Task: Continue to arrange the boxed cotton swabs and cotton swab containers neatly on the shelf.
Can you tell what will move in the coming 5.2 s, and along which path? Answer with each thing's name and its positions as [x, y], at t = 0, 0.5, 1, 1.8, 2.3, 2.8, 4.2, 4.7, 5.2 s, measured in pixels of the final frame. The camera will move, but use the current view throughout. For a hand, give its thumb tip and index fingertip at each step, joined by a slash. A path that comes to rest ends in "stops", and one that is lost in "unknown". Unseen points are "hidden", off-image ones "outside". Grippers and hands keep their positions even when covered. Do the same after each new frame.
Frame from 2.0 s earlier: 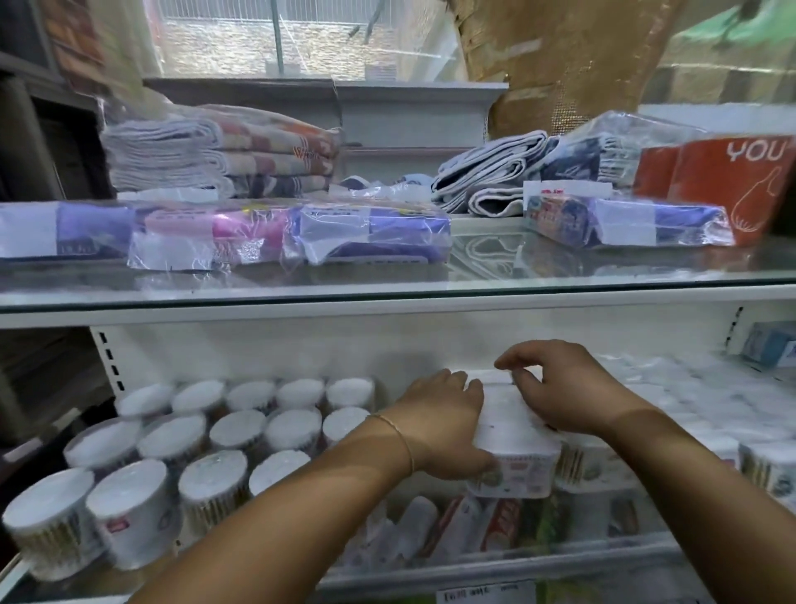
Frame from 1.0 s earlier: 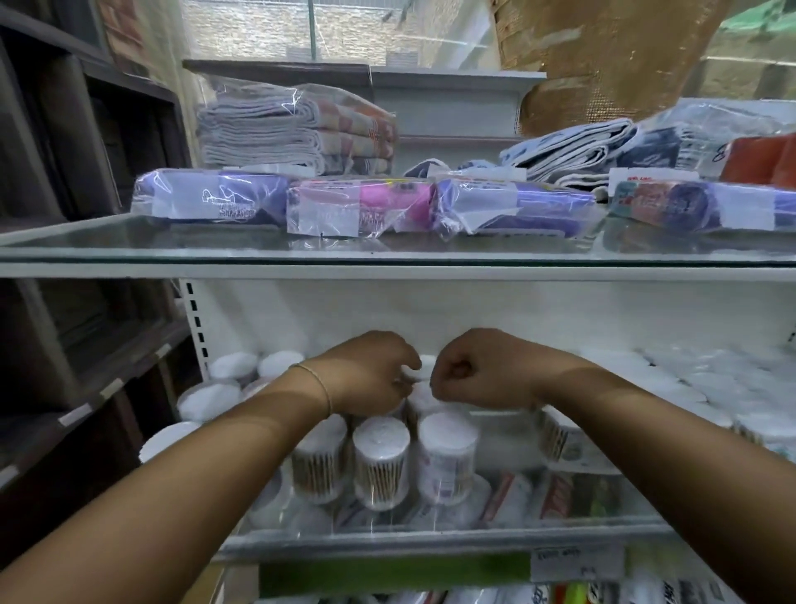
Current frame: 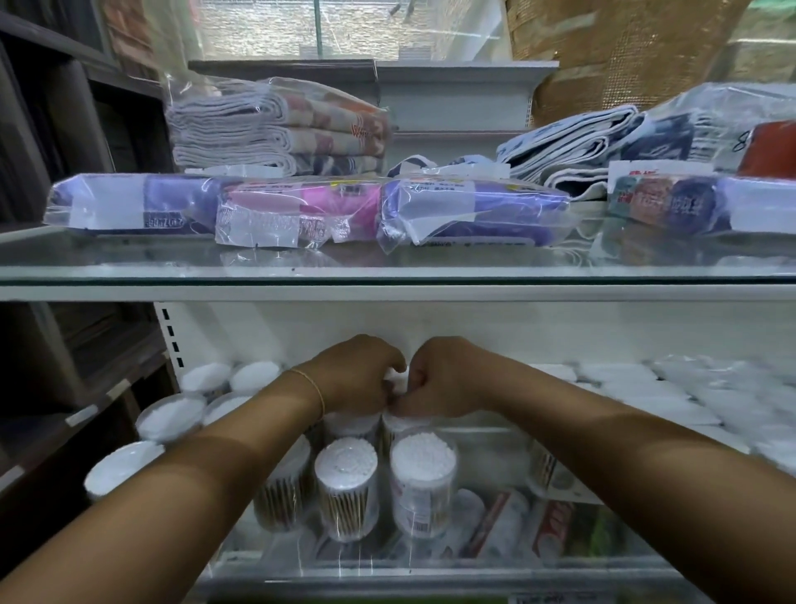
round cotton swab container: [407, 421] [448, 413] [468, 418] [475, 412] [474, 348] [486, 369] [483, 393] stops
left hand: [393, 383]/[404, 369] [410, 378]/[426, 369] [436, 398]/[441, 397] [443, 401]/[451, 394] [460, 383]/[451, 328] [478, 344]/[479, 335] [430, 372]/[424, 366] [354, 330]/[362, 328] [313, 368]/[317, 367]
right hand: [389, 405]/[417, 405] [438, 418]/[453, 395] [452, 392]/[470, 388] [456, 408]/[467, 376] [479, 325]/[485, 334] [470, 368]/[473, 323] [459, 496]/[413, 420] [415, 489]/[405, 427] [350, 428]/[359, 415]

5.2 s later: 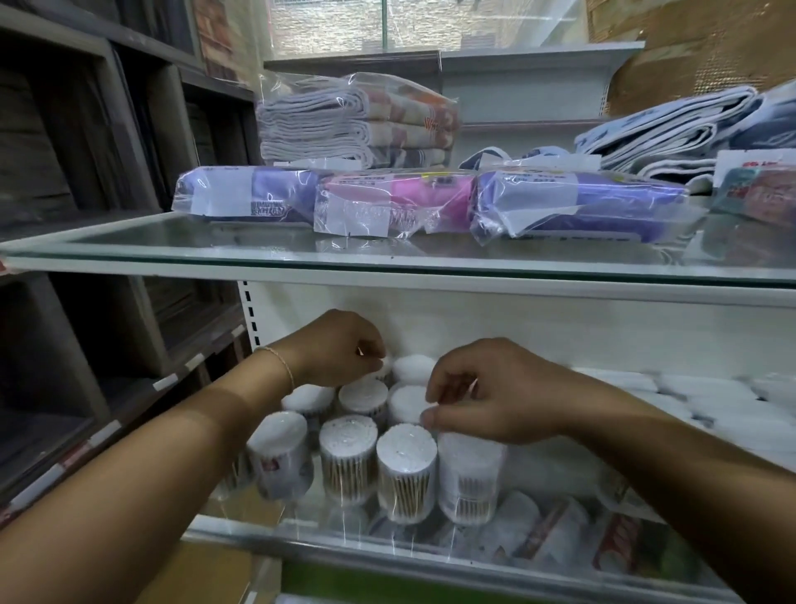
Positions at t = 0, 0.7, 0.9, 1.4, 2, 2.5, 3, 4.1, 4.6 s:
round cotton swab container: [407, 472] [426, 399] [475, 336] [515, 368] [561, 359] [554, 431] [554, 435] stops
left hand: [380, 356]/[383, 355] [416, 321]/[433, 328] [434, 304]/[450, 305] [507, 319]/[504, 345] [511, 339]/[514, 348] [510, 386]/[537, 372] [543, 397]/[527, 407] [552, 393]/[544, 381] [564, 411]/[560, 403]
right hand: [421, 416]/[428, 404] [414, 358]/[429, 347] [480, 297]/[480, 318] [546, 330]/[532, 354] [582, 358]/[577, 323] [550, 434]/[537, 391] [560, 408]/[551, 393] [587, 378]/[575, 378] [644, 498]/[591, 426]

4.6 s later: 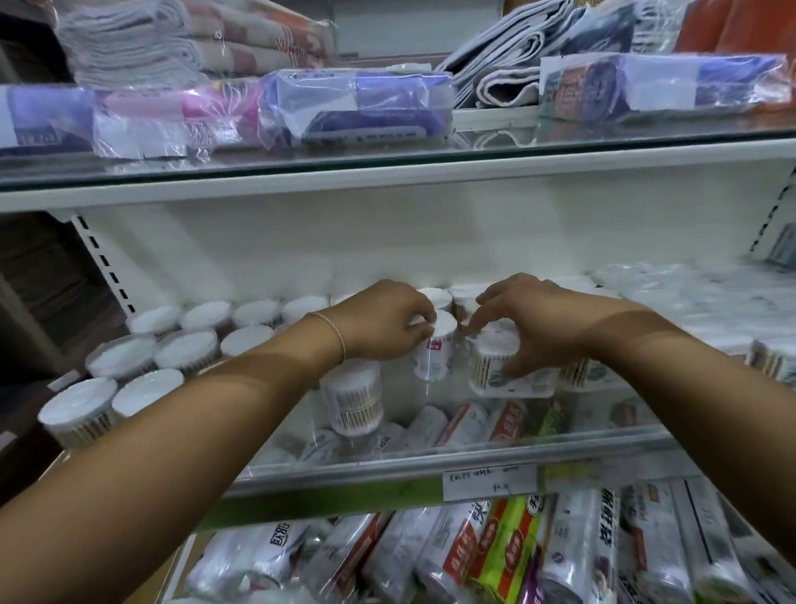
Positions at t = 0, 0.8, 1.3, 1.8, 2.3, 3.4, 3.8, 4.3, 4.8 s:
round cotton swab container: [232, 401] [232, 401] [232, 401] [232, 401] [230, 401] [417, 287] [457, 280] [450, 283] [446, 297]
left hand: [434, 322]/[435, 316] [412, 301]/[416, 296] [270, 300]/[280, 299] [247, 332]/[236, 342] [247, 386]/[229, 357] [390, 244]/[393, 298] [429, 278]/[442, 277] [435, 310]/[440, 271] [437, 329]/[438, 285]
right hand: [496, 379]/[457, 330] [465, 321]/[446, 297] [427, 285]/[411, 280] [310, 316]/[302, 301] [264, 328]/[258, 326] [426, 243]/[429, 230] [462, 235]/[456, 255] [453, 223]/[457, 262] [456, 248]/[457, 275]

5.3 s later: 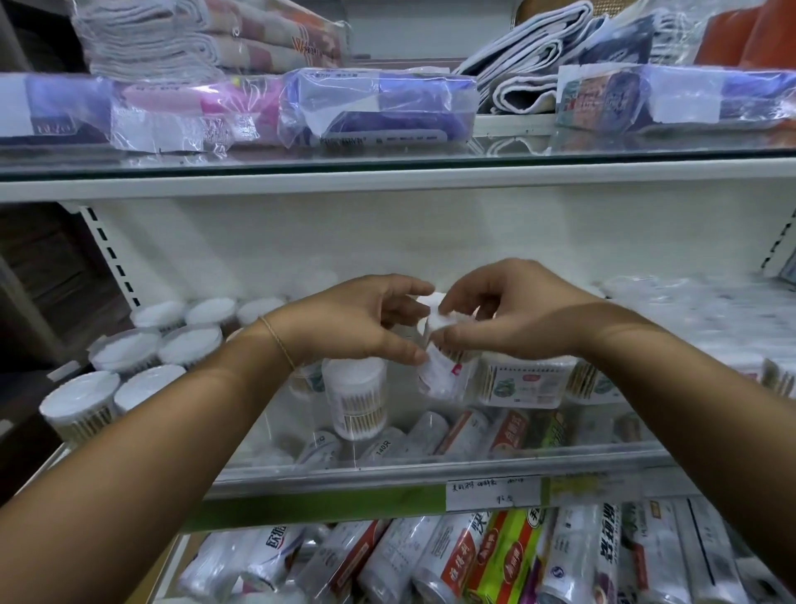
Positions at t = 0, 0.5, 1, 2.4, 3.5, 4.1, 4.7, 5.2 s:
round cotton swab container: [448, 357] [450, 381] [453, 383] [444, 392] [439, 384] stops
clear round cotton swab container: [357, 396] [357, 396] [357, 396] [357, 396] [357, 396] [357, 396] [262, 406] [252, 402]
left hand: [424, 359]/[434, 290] [441, 398]/[450, 346] [437, 391]/[445, 347] [374, 360]/[389, 332] [289, 342]/[310, 316] [175, 355]/[204, 341] [222, 365]/[244, 342] [256, 358]/[271, 338]
right hand: [434, 328]/[440, 312] [425, 381]/[428, 351] [438, 407]/[436, 352] [435, 387]/[430, 369] [381, 326]/[379, 320] [287, 352]/[298, 318] [217, 400]/[246, 326] [199, 421]/[253, 349]

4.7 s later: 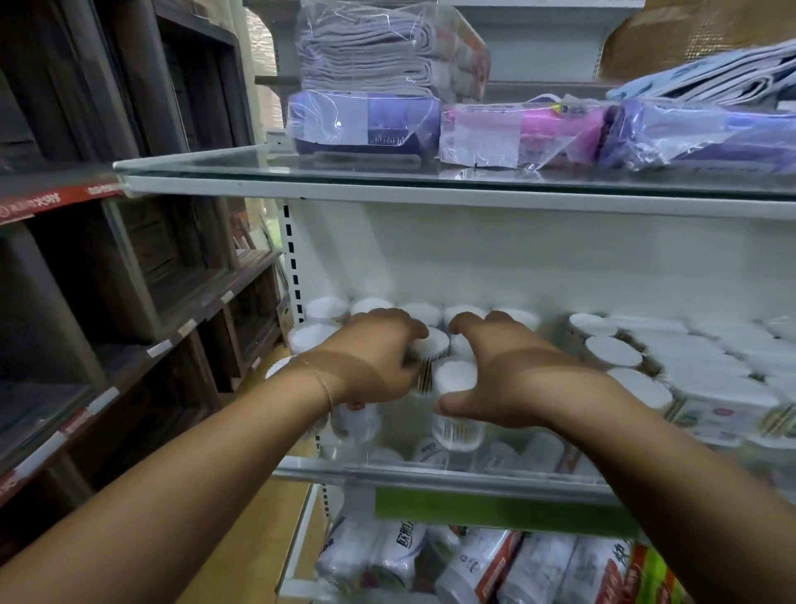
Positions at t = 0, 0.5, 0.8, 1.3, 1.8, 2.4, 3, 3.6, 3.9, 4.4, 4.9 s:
round cotton swab container: [428, 355] [432, 348] [432, 354] [434, 311] [557, 293] [597, 293] [592, 280] [566, 291] [553, 314] [550, 337] [552, 343]
round cotton swab container: [516, 320] [516, 320] [516, 320] [516, 320] [516, 320] [516, 320] [528, 346] [524, 357] [528, 363] [518, 360] [517, 362]
left hand: [416, 363]/[426, 343] [439, 360]/[445, 341] [456, 366]/[447, 346] [437, 299]/[447, 275] [530, 281]/[552, 242] [586, 293]/[592, 253] [542, 340]/[533, 328] [529, 344]/[531, 337] [543, 352]/[536, 346] [527, 344]/[527, 340] [528, 344]/[535, 334]
right hand: [430, 396]/[441, 328] [432, 414]/[449, 351] [463, 412]/[461, 351] [492, 396]/[478, 331] [575, 307]/[564, 254] [593, 279]/[594, 265] [579, 272]/[583, 251] [552, 282]/[556, 261] [536, 317]/[544, 290] [539, 338]/[539, 314] [544, 325]/[544, 326]

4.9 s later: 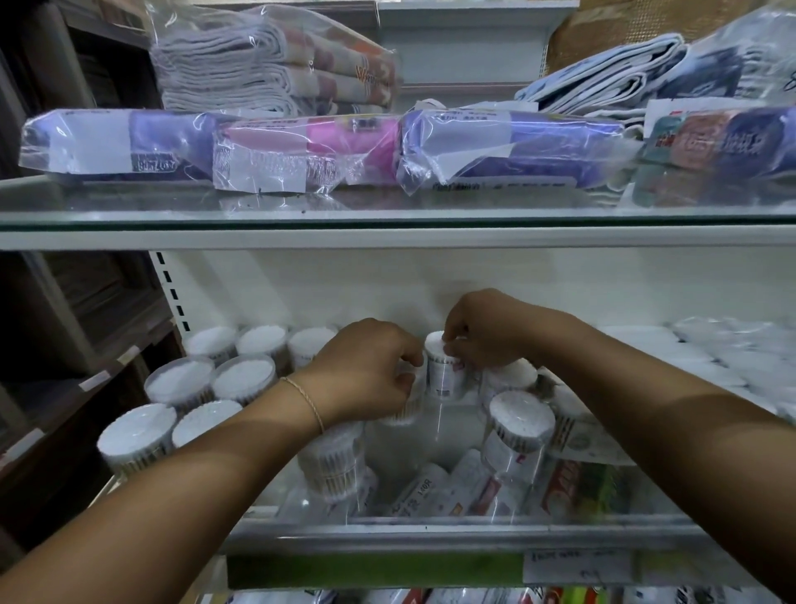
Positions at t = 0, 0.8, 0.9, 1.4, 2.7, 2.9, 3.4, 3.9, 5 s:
round cotton swab container: [445, 365] [447, 361] [450, 360] [449, 361] hidden hidden hidden hidden [493, 344]
round cotton swab container: [206, 423] [206, 423] [206, 423] [206, 423] [206, 423] [206, 423] [177, 461] [185, 454] [461, 376]
round cotton swab container: [402, 391] [404, 390] [404, 389] [403, 387] [385, 393] [380, 394] [359, 389] [359, 388] hidden
left hand: [414, 371]/[426, 357] [414, 369]/[424, 359] [414, 367]/[424, 359] [415, 369]/[425, 359] [254, 327]/[269, 328] [248, 334]/[260, 332] [236, 429]/[215, 403] [248, 434]/[226, 394] [490, 354]/[452, 337]
right hand: [442, 345]/[446, 344] [430, 331]/[467, 337] [443, 303]/[477, 331] [447, 354]/[445, 337] [370, 391]/[377, 357] [365, 395]/[379, 358] [352, 370]/[367, 358] [362, 351]/[364, 357] [500, 334]/[477, 320]

